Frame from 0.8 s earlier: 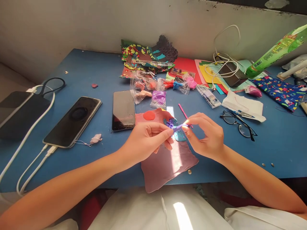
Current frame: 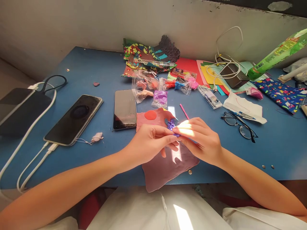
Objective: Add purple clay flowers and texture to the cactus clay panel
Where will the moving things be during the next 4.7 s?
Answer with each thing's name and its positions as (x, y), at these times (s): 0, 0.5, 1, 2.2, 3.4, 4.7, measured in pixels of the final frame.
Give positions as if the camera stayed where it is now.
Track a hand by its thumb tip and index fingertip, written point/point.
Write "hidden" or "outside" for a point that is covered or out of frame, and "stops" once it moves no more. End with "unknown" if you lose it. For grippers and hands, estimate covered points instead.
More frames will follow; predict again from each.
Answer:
purple clay lump: (176, 134) (181, 122) (176, 130) (175, 132) (178, 134) (177, 135)
left hand: (178, 137)/(181, 142) (174, 127)/(176, 129) (180, 134)/(182, 133) (179, 136)/(178, 135) (181, 136)/(181, 140) (178, 136)/(184, 142)
right hand: (178, 137)/(173, 134) (191, 119)/(188, 119) (182, 133)/(172, 132) (178, 132)/(176, 135) (180, 137)/(177, 137) (180, 139)/(177, 139)

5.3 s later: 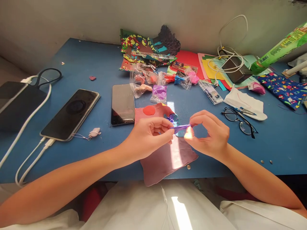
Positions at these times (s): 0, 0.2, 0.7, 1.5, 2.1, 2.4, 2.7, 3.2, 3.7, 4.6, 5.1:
purple clay lump: (181, 127) (180, 130) (177, 128) (183, 141) (171, 135) (176, 137) (174, 140) (170, 146) hidden hidden hidden
left hand: (177, 133)/(177, 132) (176, 129)/(175, 131) (177, 130)/(177, 133) (187, 142)/(187, 145) (178, 137)/(178, 149) (177, 134)/(178, 149) (174, 127)/(164, 143) (177, 147)/(165, 156) (175, 148)/(164, 157) (164, 138)/(160, 146) (160, 128)/(164, 129)
right hand: (187, 127)/(189, 131) (186, 135)/(187, 140) (182, 130)/(181, 134) (184, 147)/(173, 132) (179, 139)/(175, 138) (179, 139)/(175, 139) (194, 130)/(190, 134) (185, 130)/(192, 136) (181, 134)/(194, 143) (180, 123)/(165, 119) (181, 123)/(170, 122)

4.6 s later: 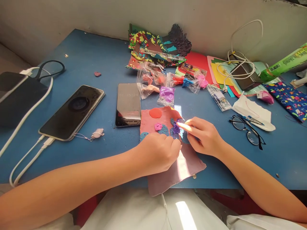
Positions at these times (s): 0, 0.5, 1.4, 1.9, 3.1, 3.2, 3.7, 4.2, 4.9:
left hand: (172, 144)/(167, 153) (169, 134)/(171, 135) (170, 131)/(172, 128) (164, 125)/(160, 131) (175, 132)/(169, 138) (176, 142)/(167, 146) (172, 150)/(169, 154) (169, 151)/(169, 155) (169, 153)/(169, 155)
right hand: (189, 130)/(175, 125) (190, 130)/(179, 128) (185, 131)/(181, 128) (182, 127)/(178, 125) (192, 127)/(191, 129) (187, 127)/(189, 129) (188, 124)/(189, 127) (190, 128)/(196, 135) (187, 122)/(191, 125)

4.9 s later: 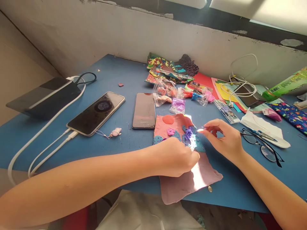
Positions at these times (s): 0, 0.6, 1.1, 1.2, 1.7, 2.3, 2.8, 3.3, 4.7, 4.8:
left hand: (182, 158)/(183, 160) (181, 153)/(180, 159) (180, 153)/(180, 159) (180, 153)/(180, 160) (179, 152)/(180, 159) (178, 152)/(180, 159) (178, 152)/(180, 159) (178, 152)/(179, 159) (202, 162)/(185, 163) (201, 165)/(185, 165)
right hand: (201, 127)/(204, 129) (210, 132)/(197, 129) (207, 133)/(194, 133) (207, 133)/(194, 133) (206, 133)/(194, 134) (203, 134)/(190, 128) (206, 133)/(196, 134) (204, 134)/(194, 135) (200, 135)/(193, 130) (200, 134)/(193, 129)

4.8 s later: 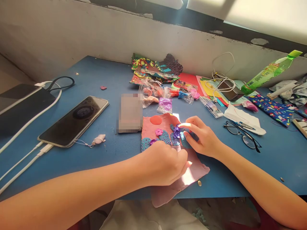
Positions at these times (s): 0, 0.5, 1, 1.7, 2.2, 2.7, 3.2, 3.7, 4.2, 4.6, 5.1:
purple clay lump: hidden hidden hidden (182, 140) (185, 159) (184, 155) (183, 152) (182, 149) (182, 148) (184, 145) (187, 145)
left hand: (188, 163)/(174, 164) (173, 158)/(177, 165) (191, 155)/(180, 163) (180, 141)/(190, 145) (187, 162)/(196, 169) (177, 147)/(193, 147) (180, 146)/(189, 159) (182, 143)/(190, 154) (189, 141)/(182, 157) (188, 138)/(178, 152) (189, 143)/(190, 147)
right hand: (186, 132)/(180, 128) (195, 142)/(187, 144) (196, 154)/(186, 142) (193, 146)/(186, 147) (201, 152)/(191, 146) (199, 148)/(188, 142) (198, 147)/(188, 144) (197, 148)/(186, 141) (190, 158)/(185, 138) (194, 151)/(185, 139) (192, 152)/(184, 138)

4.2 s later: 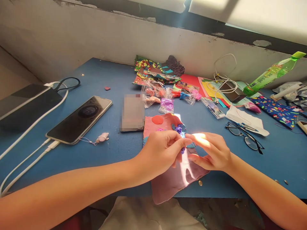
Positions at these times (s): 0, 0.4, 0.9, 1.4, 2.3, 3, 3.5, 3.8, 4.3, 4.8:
purple clay lump: (183, 147) (184, 143) (188, 144) (189, 143) (188, 137) (189, 138) (190, 138) (193, 145) (188, 135) (188, 137)
left hand: (190, 139)/(182, 155) (188, 137)/(179, 150) (190, 141)/(190, 146) (185, 142)/(188, 150) (185, 137)/(184, 144) (185, 133)/(179, 146) (190, 140)/(187, 146) (187, 145)/(184, 150) (189, 133)/(181, 148) (188, 134)/(181, 148)
right hand: (191, 156)/(186, 136) (194, 150)/(186, 138) (193, 150)/(185, 136) (190, 150)/(184, 137) (194, 140)/(191, 140) (193, 140)/(193, 143) (195, 140)/(191, 140) (201, 143)/(201, 152) (195, 137)/(191, 139) (192, 139)/(192, 142)

